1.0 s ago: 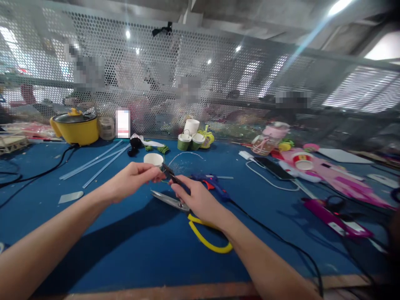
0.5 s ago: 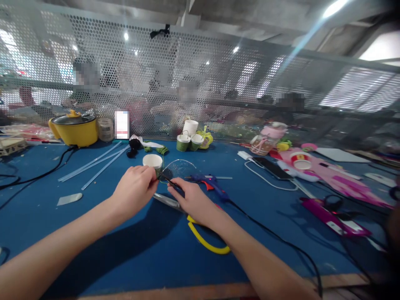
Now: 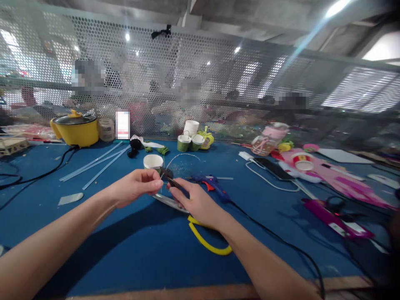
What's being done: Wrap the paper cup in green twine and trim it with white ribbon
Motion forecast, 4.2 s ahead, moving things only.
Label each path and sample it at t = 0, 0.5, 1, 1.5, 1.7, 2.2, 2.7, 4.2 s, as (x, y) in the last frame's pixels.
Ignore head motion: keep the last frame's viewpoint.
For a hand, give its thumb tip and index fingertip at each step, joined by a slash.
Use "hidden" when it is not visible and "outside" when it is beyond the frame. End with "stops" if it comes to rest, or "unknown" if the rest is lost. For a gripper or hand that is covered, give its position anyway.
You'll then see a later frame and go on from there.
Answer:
left hand: (165, 184)/(156, 189) (161, 178)/(159, 186) (161, 177)/(159, 185) (163, 181)/(156, 188) (157, 180)/(155, 186) (162, 175)/(160, 184) (160, 182)/(155, 187) (163, 179)/(162, 186)

